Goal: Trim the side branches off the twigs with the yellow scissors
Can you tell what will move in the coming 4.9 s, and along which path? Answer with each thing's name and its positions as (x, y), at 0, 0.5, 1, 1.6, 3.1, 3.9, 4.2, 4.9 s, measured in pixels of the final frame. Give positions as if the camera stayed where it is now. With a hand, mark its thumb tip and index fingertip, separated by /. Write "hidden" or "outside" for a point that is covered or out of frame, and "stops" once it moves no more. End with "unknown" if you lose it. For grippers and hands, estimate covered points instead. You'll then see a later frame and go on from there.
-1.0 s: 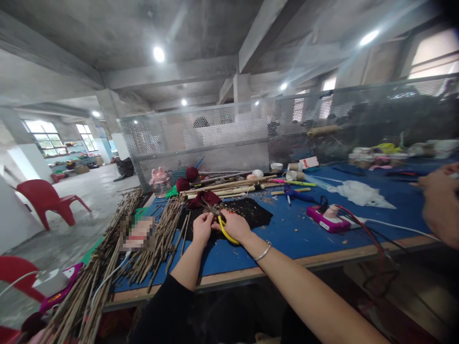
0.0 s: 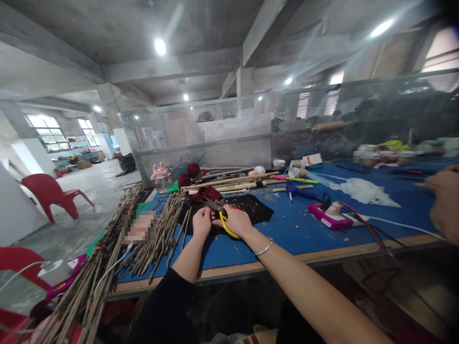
yellow-handled scissors: (221, 215) (220, 215) (220, 214) (221, 214) (220, 215) (220, 216) (220, 216) (233, 192)
left hand: (210, 208)/(213, 212) (214, 208)/(214, 211) (213, 206)/(214, 211) (214, 207)/(214, 211) (213, 210)/(216, 212) (211, 210)/(214, 213) (210, 210)/(214, 214) (186, 217)/(184, 215)
right hand: (214, 221)/(224, 213) (213, 223)/(220, 209) (212, 220)/(221, 213) (214, 218)/(224, 212) (213, 222)/(223, 215) (213, 222)/(220, 211) (213, 222)/(222, 215) (225, 195)/(227, 196)

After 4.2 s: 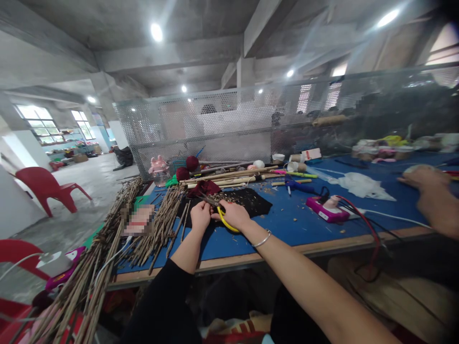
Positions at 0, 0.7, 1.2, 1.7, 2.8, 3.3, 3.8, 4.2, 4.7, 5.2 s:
yellow-handled scissors: (219, 209) (233, 186) (235, 193) hidden (233, 190) (230, 195) (227, 200) stops
long brown twig: hidden hidden (182, 206) (229, 200) (229, 215) stops
left hand: (209, 203)/(213, 207) (185, 210)/(183, 208) (185, 220)/(186, 215) (231, 204)/(231, 205) (222, 193)/(225, 201) (221, 189)/(222, 194) (221, 191)/(221, 200) (221, 193)/(220, 201) (221, 194)/(220, 202) (220, 193)/(223, 200)
right hand: (212, 215)/(221, 208) (225, 188)/(226, 189) (230, 195)/(231, 190) unknown

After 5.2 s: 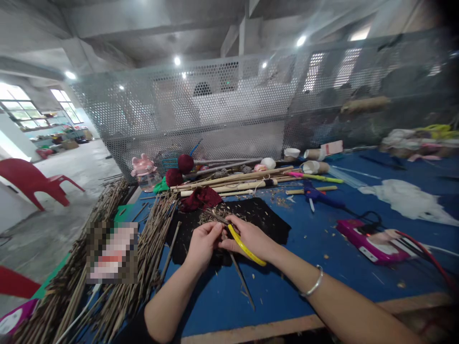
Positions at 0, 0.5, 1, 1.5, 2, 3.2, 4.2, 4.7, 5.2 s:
yellow-handled scissors: (232, 230) (231, 230) (231, 230) (228, 221) (233, 227) (230, 225) stops
long brown twig: (235, 261) (234, 261) (233, 261) (227, 259) (226, 264) (226, 258) (222, 252) stops
right hand: (223, 245)/(224, 227) (220, 244)/(224, 230) (220, 240)/(225, 234) (220, 234)/(226, 231) (224, 234)/(227, 232) (220, 234)/(223, 226) (218, 237)/(220, 221) stops

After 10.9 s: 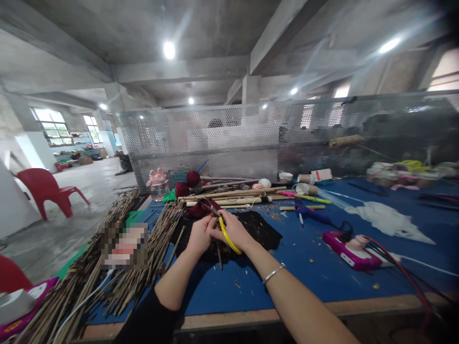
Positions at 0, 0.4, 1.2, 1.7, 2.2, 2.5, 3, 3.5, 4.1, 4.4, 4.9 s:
left hand: (216, 219)/(220, 224) (216, 222)/(221, 222) (217, 221)/(221, 218) (215, 218)/(216, 215) (220, 222)/(224, 221) (219, 221)/(222, 221) (216, 220)/(218, 219) (218, 221)/(220, 225) (217, 222)/(220, 220) stops
right hand: (212, 233)/(216, 214) (212, 233)/(217, 218) (213, 227)/(217, 223) (217, 224)/(220, 213) (213, 230)/(216, 215) (212, 228)/(215, 220) (213, 230)/(216, 217) (211, 231)/(217, 212) (211, 232)/(216, 220) (212, 230)/(216, 221) (213, 228)/(216, 222)

